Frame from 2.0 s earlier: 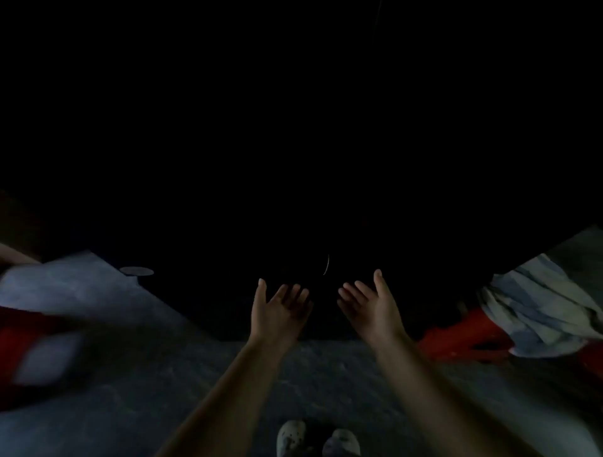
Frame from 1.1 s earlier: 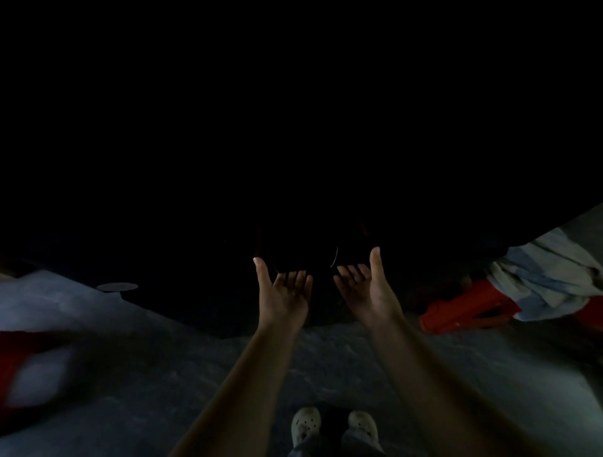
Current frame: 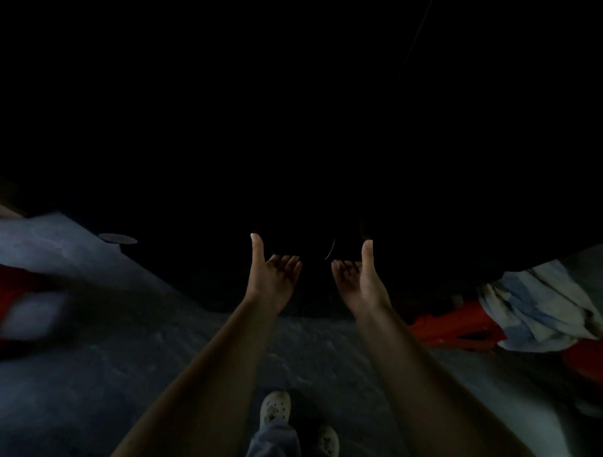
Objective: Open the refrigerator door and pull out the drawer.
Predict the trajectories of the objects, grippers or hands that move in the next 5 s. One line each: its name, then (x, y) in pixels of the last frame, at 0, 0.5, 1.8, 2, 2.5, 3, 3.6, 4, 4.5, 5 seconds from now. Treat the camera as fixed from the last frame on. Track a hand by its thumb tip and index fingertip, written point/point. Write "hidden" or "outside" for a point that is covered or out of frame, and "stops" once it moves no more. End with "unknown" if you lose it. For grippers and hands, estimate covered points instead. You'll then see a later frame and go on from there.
black refrigerator door: (198, 118) (200, 114) (199, 126) (199, 138) (162, 186) (141, 267) (75, 122) (53, 229) outside outside
black refrigerator door: (476, 132) (473, 127) (588, 192) outside outside hidden hidden hidden hidden hidden
left hand: (256, 238)/(289, 245) (254, 239)/(287, 246) (242, 271)/(282, 282) (241, 284)/(279, 293) (208, 357)/(250, 343) (278, 424)/(228, 398) (286, 421)/(271, 368) (310, 451)/(299, 389) outside/(264, 409) outside
right hand: (364, 244)/(348, 252) (364, 242)/(347, 256) (392, 308)/(374, 305) (395, 317)/(377, 312) (404, 330)/(378, 329) (350, 377)/(341, 357) (313, 327)/(326, 262) (309, 355)/(300, 314) (278, 379)/(249, 361) (220, 434)/(178, 422)

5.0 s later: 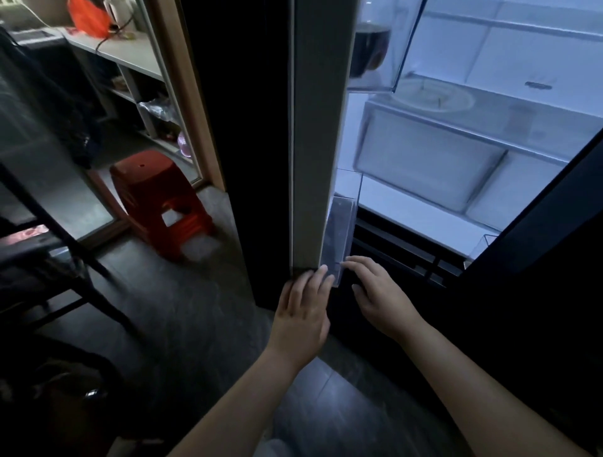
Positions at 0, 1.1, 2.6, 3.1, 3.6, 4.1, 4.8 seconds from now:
black refrigerator door: (306, 132) (242, 99) (225, 59) (238, 73) (238, 73) (238, 73) hidden
black refrigerator door: (551, 254) (551, 254) (551, 254) (551, 254) (551, 254) outside outside
left hand: (321, 317)/(325, 277) (238, 270)/(242, 244) (237, 223)/(228, 189) (350, 220)/(354, 189) (407, 232)/(426, 206) (451, 250)/(486, 236) (495, 309)/(550, 321)
right hand: (355, 285)/(342, 264) (278, 259)/(269, 223) (260, 217)/(256, 181) (385, 224)/(401, 197) (440, 240)/(470, 220) (452, 258)/(483, 241) (496, 334)/(515, 324)

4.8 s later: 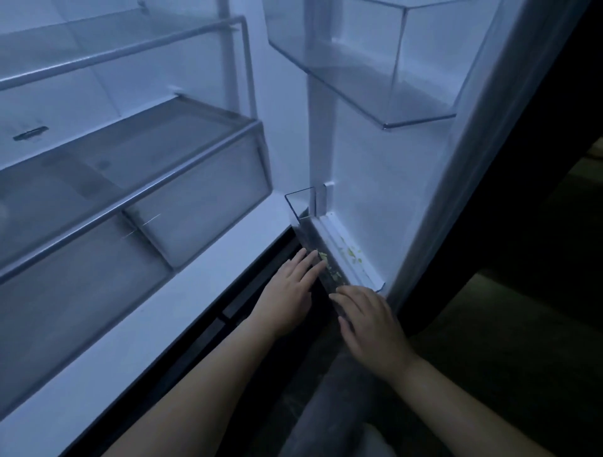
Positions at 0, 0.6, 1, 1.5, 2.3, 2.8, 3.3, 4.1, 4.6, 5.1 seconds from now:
black refrigerator door: (415, 151) (422, 135) (418, 118) (409, 106) (398, 99) (389, 103) (355, 196) stops
left hand: (304, 296)/(321, 263) (367, 280)/(379, 257) (418, 271)/(409, 244) (444, 252)/(427, 230) (452, 227)/(447, 192) (458, 227)/(450, 191) (424, 215)/(413, 180) (186, 223)/(151, 195) (141, 257)/(102, 230) (146, 258)/(103, 228)
right hand: (343, 317)/(331, 295) (420, 301)/(408, 282) (455, 270)/(446, 247) (459, 250)/(456, 232) (461, 219)/(461, 200) (462, 217)/(462, 198) (426, 210)/(423, 182) (214, 206)/(197, 175) (159, 223)/(140, 196) (157, 222)/(139, 196)

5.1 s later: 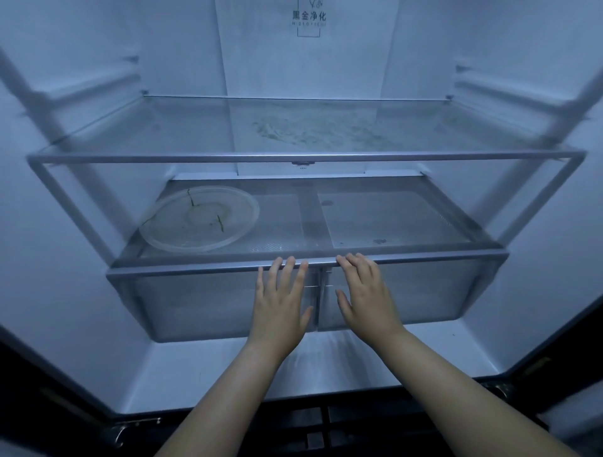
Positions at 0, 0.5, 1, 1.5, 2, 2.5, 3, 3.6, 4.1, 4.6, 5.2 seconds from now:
clear plastic refrigerator drawer: (221, 302) (221, 302) (220, 303) (218, 311) (218, 342) (220, 363) (221, 385) stops
clear plastic refrigerator drawer: (410, 292) (410, 292) (405, 292) (414, 300) (431, 316) (438, 325) (448, 332) (431, 337) stops
left hand: (309, 313)/(299, 267) (289, 297)/(278, 287) (266, 292)/(276, 282) (264, 304)/(276, 293) (268, 350)/(281, 333) (267, 394)/(281, 370) (268, 420)/(279, 390) (279, 426)/(287, 397) (410, 401)/(416, 345) (401, 401)/(410, 348) (354, 407)/(349, 350)
right hand: (339, 290)/(341, 259) (370, 289)/(363, 286) (378, 284)/(372, 283) (384, 294)/(377, 292) (405, 334)/(395, 331) (417, 361)/(408, 358) (434, 383)/(425, 378) (435, 400)/(416, 388) (456, 386)/(456, 340) (459, 398)/(455, 344) (422, 394)/(422, 345)

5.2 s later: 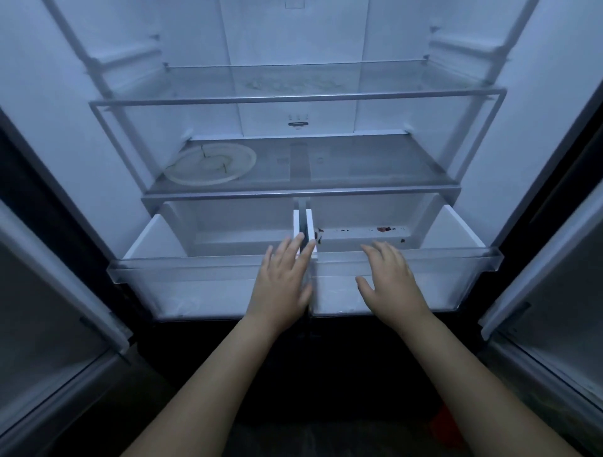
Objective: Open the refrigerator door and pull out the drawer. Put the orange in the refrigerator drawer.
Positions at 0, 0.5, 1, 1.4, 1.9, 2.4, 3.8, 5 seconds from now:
left hand: (308, 279)/(308, 243) (220, 285)/(212, 255) (221, 289)/(213, 257) (182, 307)/(157, 273) outside unknown
right hand: (360, 274)/(365, 244) (244, 282)/(244, 257) (250, 286)/(246, 256) (226, 291)/(224, 265) outside unknown

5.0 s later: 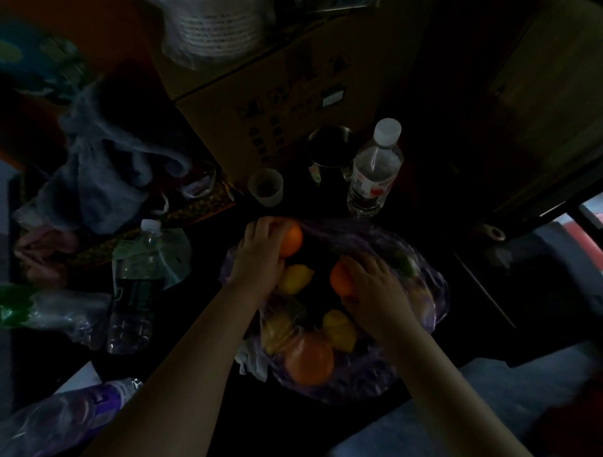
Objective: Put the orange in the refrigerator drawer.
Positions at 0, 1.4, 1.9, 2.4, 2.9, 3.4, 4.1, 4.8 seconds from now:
orange: (284, 237) (302, 319) outside hidden hidden hidden hidden hidden
orange: (349, 279) outside hidden hidden hidden hidden hidden hidden
left hand: (280, 262)/(285, 222) (245, 436)/(254, 375) unknown
right hand: (343, 293)/(343, 248) outside/(346, 420) unknown

